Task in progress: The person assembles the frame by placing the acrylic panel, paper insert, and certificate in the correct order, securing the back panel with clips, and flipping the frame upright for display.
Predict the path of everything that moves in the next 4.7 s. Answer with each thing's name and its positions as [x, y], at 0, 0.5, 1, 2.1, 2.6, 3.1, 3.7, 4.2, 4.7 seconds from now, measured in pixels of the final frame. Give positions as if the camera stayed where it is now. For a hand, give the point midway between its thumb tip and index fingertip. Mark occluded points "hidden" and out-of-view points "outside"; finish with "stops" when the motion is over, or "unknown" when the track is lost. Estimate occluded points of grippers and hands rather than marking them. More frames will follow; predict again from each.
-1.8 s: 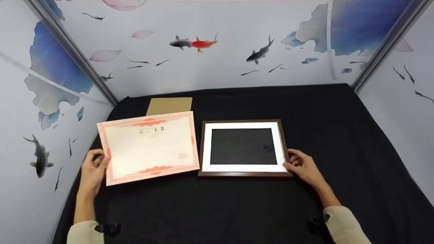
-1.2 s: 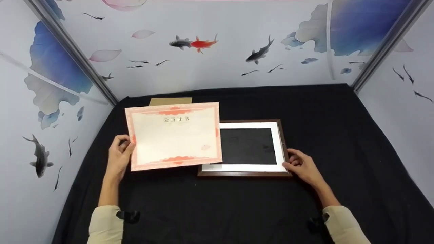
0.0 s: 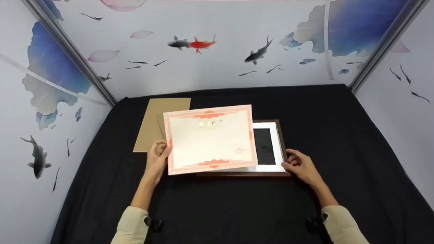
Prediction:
red-bordered certificate: [211, 139] [217, 139] [228, 138] [247, 139] [256, 133] [255, 131] [256, 128] stops
left hand: [174, 146] [181, 146] [192, 144] [199, 145] [212, 153] [217, 148] [216, 146] [214, 146] [212, 144]
right hand: [286, 158] [286, 158] [291, 146] [286, 133] [295, 129] [294, 129] [294, 127] stops

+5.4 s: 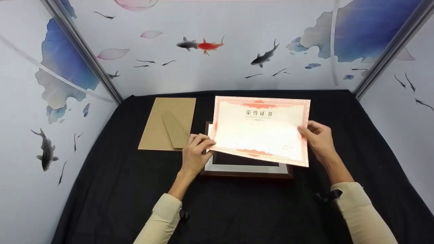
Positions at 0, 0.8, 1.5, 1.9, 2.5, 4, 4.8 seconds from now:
red-bordered certificate: [260, 129] [252, 116] [247, 93] [248, 89] [253, 91] [228, 130] [236, 134]
left hand: [218, 146] [216, 138] [215, 136] [219, 136] [224, 138] [232, 143] [234, 148]
right hand: [301, 128] [313, 122] [307, 137] [305, 141] [302, 144] [292, 140] [268, 134]

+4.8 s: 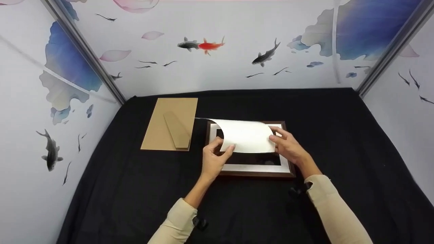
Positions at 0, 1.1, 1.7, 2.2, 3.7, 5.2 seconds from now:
red-bordered certificate: [237, 134] [276, 119] [261, 145] [255, 143] [246, 145] [247, 146]
left hand: [235, 147] [221, 143] [224, 143] [217, 141] [213, 141] [215, 146]
right hand: [270, 133] [284, 120] [295, 126] [298, 127] [284, 146] [287, 148]

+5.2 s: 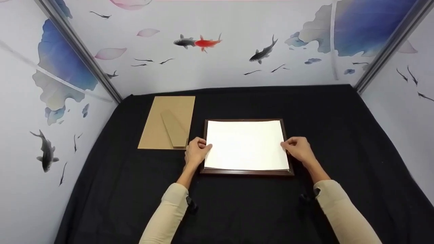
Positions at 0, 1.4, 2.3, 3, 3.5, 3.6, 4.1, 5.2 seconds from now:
brown back panel with stand: [167, 122] [167, 122] [167, 122] [167, 122] [167, 121] [167, 121] [162, 104] [171, 88]
left hand: [212, 144] [209, 154] [177, 145] [177, 142] [179, 143] [179, 143] [174, 140] [175, 137]

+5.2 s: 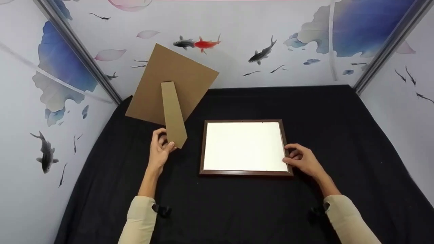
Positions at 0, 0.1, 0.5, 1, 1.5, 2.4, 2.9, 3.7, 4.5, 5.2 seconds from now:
brown back panel with stand: [170, 89] [171, 90] [172, 89] [209, 97] [227, 103] [246, 121] [253, 134] [254, 142] [245, 144] [244, 145]
left hand: [174, 137] [174, 138] [174, 137] [190, 139] [198, 140] [205, 136] [216, 143] [218, 145] [212, 143] [211, 151]
right hand: [287, 154] [287, 154] [288, 153] [282, 122] [274, 119] [286, 137] [292, 148] [292, 152] [283, 154] [285, 155]

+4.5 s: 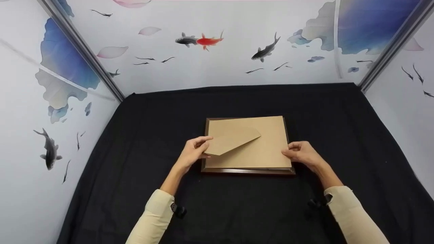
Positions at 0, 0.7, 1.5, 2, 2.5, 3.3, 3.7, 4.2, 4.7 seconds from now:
left hand: [214, 141] [213, 149] [207, 153] stops
right hand: [286, 153] [287, 154] [290, 157] [290, 156] [287, 149] [285, 146] stops

